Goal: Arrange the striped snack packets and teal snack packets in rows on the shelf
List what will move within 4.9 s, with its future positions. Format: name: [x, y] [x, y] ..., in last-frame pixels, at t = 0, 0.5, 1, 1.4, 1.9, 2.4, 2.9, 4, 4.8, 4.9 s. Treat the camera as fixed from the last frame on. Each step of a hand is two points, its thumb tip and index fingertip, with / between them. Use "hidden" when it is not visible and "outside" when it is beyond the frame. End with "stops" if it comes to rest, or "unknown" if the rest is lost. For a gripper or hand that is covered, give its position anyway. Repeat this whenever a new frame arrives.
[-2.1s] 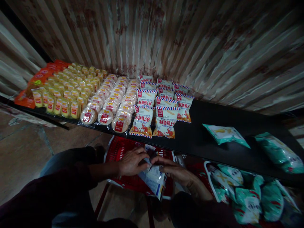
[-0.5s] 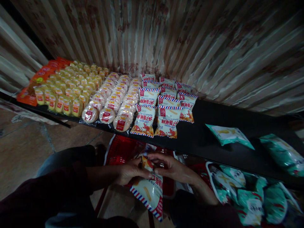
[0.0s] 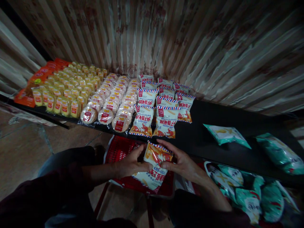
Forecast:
white shrimp snack packet with striped edges: [154, 167] [161, 158] [162, 167] [155, 179] [158, 171] [159, 161] [163, 153] [165, 136] [163, 144] [162, 144]
left hand: [155, 168]/[155, 149] [163, 171]/[161, 151] [159, 172]/[159, 162] [150, 184]/[153, 173] [155, 165]/[155, 158] [154, 145]/[153, 139] [149, 136]/[154, 130] [152, 127]/[149, 122] [151, 139]/[159, 129] [153, 141]/[162, 133]
right hand: [161, 164]/[156, 141] [166, 149]/[164, 141] [174, 154]/[167, 140] [163, 165]/[153, 164] [167, 161]/[165, 170] [170, 152]/[164, 159] [175, 148]/[168, 148] [176, 149]/[175, 135] [159, 156]/[166, 141] [157, 155]/[162, 141]

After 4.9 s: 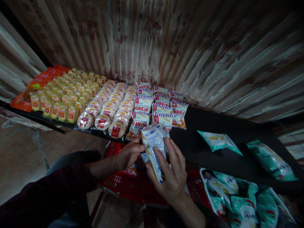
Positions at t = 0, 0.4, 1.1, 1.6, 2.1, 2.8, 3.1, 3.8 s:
white shrimp snack packet with striped edges: [155, 151] [148, 149] [142, 150] [151, 156] [154, 161] [158, 152] [159, 154] [180, 145]
left hand: [147, 148]/[155, 139] [149, 147]/[152, 142] [143, 145]/[152, 140] [139, 139]/[151, 143] [151, 155]/[150, 134] [153, 151]/[155, 140] [157, 152]/[157, 144] [178, 156]/[168, 133]
right hand: [151, 162]/[155, 148] [139, 169]/[143, 151] [152, 161]/[151, 150] [158, 164]/[161, 149] [162, 170]/[161, 150] [164, 159]/[163, 145] [165, 156]/[162, 145] [191, 141]/[188, 137]

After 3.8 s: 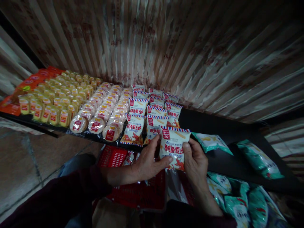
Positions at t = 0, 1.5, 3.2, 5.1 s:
white shrimp snack packet with striped edges: [173, 148] [179, 126] [175, 130] [173, 132]
white shrimp snack packet with striped edges: hidden [143, 159] [143, 159] [137, 172]
left hand: [172, 159]/[162, 135] [184, 148]/[177, 128] [188, 162]/[186, 144] [142, 178]/[142, 166]
right hand: [183, 143]/[181, 139] [183, 131]/[187, 126] [184, 143]/[184, 134] [135, 159]/[137, 156]

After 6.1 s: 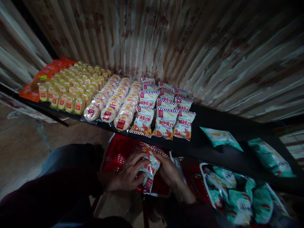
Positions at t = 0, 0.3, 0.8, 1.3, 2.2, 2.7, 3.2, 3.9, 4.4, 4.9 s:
white shrimp snack packet with striped edges: [150, 170] [152, 159] [154, 154] [152, 160] [155, 149] [153, 143] [152, 148] [161, 136] [161, 137] [157, 135]
left hand: [145, 174]/[152, 162] [146, 167]/[147, 147] [148, 155]/[147, 146] [144, 158]/[148, 150] [144, 135]/[146, 127] [144, 134]/[143, 124] [149, 135]/[149, 130] [154, 149]/[160, 136] [154, 154]/[153, 130] [156, 149]/[157, 131]
right hand: [154, 152]/[152, 152] [163, 149]/[160, 142] [168, 148]/[165, 140] [167, 155]/[158, 147] [165, 150]/[160, 142] [163, 148]/[160, 140] [162, 155]/[153, 146] [163, 144]/[160, 135] [175, 143]/[165, 133] [163, 147]/[166, 134]

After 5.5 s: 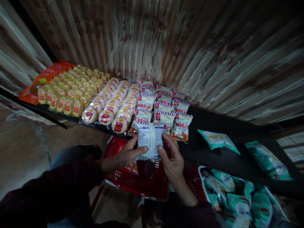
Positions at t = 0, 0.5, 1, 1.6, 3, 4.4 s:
white shrimp snack packet with striped edges: [151, 141] [146, 143] [144, 143] [146, 148] [172, 138] [172, 133]
left hand: [148, 148]/[150, 136] [143, 146]/[146, 134] [140, 145]/[145, 130] [138, 140]/[146, 133] [159, 152]/[163, 136] [161, 147]/[165, 135]
right hand: [159, 147]/[162, 135] [158, 148]/[156, 143] [157, 148]/[154, 146] [157, 153]/[156, 148] [170, 147]/[172, 135] [171, 139]/[171, 133]

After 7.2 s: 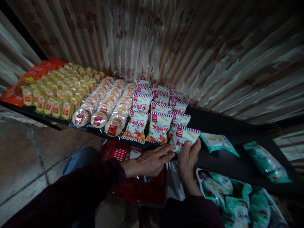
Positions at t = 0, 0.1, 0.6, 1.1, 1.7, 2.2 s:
right hand: [189, 142]/[196, 137] [188, 142]/[195, 137] [185, 141]/[195, 136] [184, 142]/[194, 136] [183, 143]/[196, 138] [182, 144]/[196, 138]

